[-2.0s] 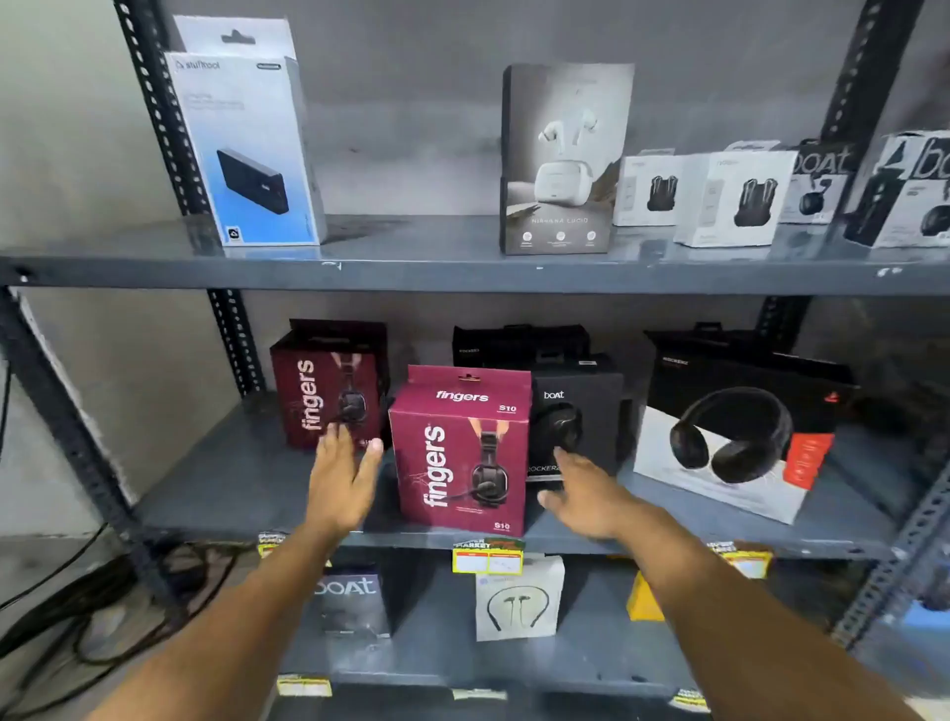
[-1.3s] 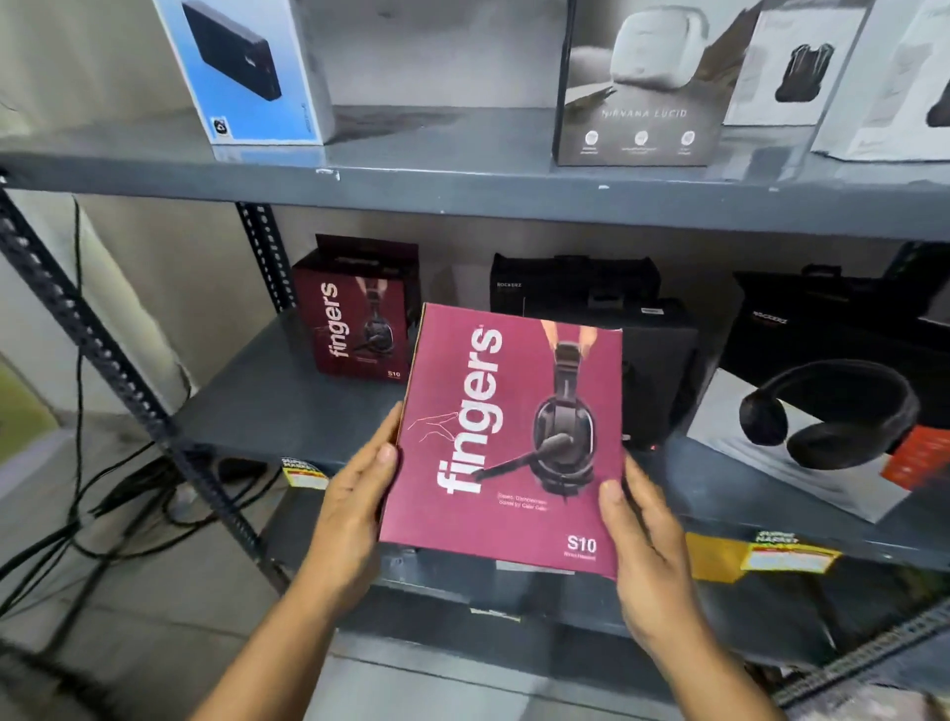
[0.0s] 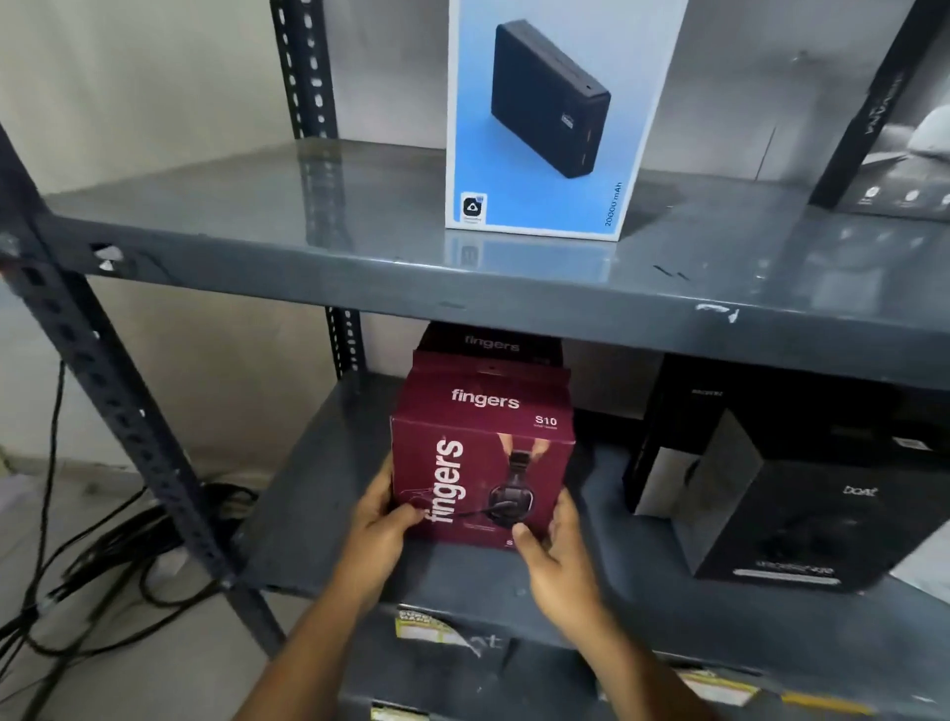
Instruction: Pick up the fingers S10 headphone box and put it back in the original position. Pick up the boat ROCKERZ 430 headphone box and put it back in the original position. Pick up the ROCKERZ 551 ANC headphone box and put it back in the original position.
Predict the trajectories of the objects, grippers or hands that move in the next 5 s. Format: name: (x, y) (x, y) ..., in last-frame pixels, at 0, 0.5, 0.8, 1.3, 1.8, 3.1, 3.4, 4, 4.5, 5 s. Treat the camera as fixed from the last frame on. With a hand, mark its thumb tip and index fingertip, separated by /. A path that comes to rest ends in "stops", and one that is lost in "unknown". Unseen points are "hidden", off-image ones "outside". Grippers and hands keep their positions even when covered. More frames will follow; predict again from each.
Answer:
maroon fingers S10 headphone box: (481, 458) (473, 416) stops
black boAt Rockerz 430 headphone box: (816, 505) (816, 505) (816, 505) (805, 536) (737, 607) (546, 538) stops
black, white and red Rockerz 551 ANC headphone box: (923, 572) (923, 572) (923, 572) (923, 572) (923, 572) (923, 572) (923, 572) outside (931, 586) (915, 588)
left hand: (424, 514)/(421, 447) (440, 576)/(388, 521) (702, 599)/(638, 527) (793, 591)/(745, 532) (694, 664)/(667, 569) outside/(774, 682) (926, 549)/(874, 505) outside (902, 588)/(872, 531) (825, 579)/(821, 524)
right hand: (511, 525)/(540, 478) (592, 582)/(638, 524) (869, 567)/(928, 537) (910, 598)/(913, 541) (896, 555)/(826, 500) (859, 555)/(879, 519) outside outside outside outside

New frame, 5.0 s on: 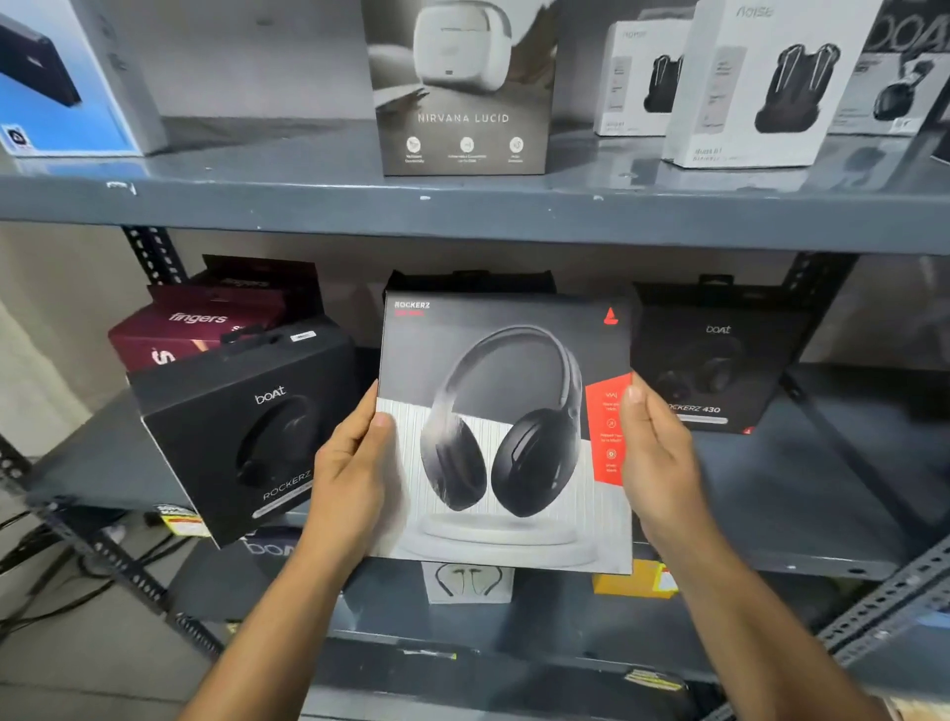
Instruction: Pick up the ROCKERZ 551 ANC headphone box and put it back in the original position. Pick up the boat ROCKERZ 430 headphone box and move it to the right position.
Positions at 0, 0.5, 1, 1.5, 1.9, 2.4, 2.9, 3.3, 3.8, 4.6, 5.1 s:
black boAt Rockerz 430 headphone box: (252, 431) (252, 431) (252, 431) (275, 427) (244, 448) (518, 505) (722, 437) (715, 405) stops
black, white and red Rockerz 551 ANC headphone box: (505, 431) (472, 394) (469, 372) stops
left hand: (384, 416)/(392, 378) (400, 433)/(394, 375) (376, 497)/(370, 466) (200, 478)/(183, 453) (134, 497)/(181, 474) (397, 548)/(426, 519) (660, 482)/(638, 424) (675, 447)/(638, 391) (680, 450)/(648, 404) (661, 414)/(639, 396) (666, 415)/(631, 390)
right hand: (632, 389)/(605, 366) (542, 392)/(549, 360) (481, 434)/(552, 387) (324, 448)/(369, 399) (322, 479)/(348, 414) (630, 509)/(638, 447) (789, 480)/(825, 429) (766, 447)/(794, 409) (812, 402)/(767, 394) (814, 396)/(773, 396) (824, 393)/(781, 391)

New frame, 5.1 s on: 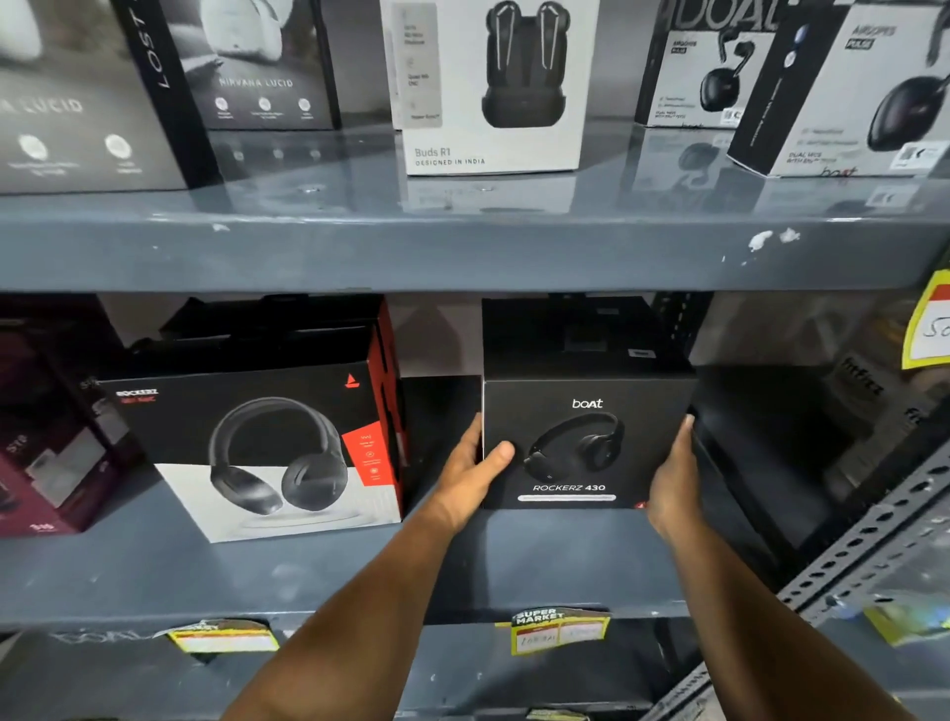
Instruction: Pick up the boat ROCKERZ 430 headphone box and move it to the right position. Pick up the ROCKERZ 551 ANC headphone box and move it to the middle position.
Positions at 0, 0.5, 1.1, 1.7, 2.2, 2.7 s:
black, white and red Rockerz 551 ANC headphone box: (267, 439) (267, 439) (293, 433) (305, 430) stops
left hand: (518, 450)/(493, 417) (205, 586)/(131, 556) (234, 488)/(245, 462) (243, 483)/(236, 462) (237, 482)/(234, 456) (152, 529)/(152, 468)
right hand: (684, 412)/(644, 411) (471, 522)/(468, 482) (421, 418)/(383, 423) (422, 416)/(404, 441) (421, 418)/(400, 443) (350, 496)/(384, 487)

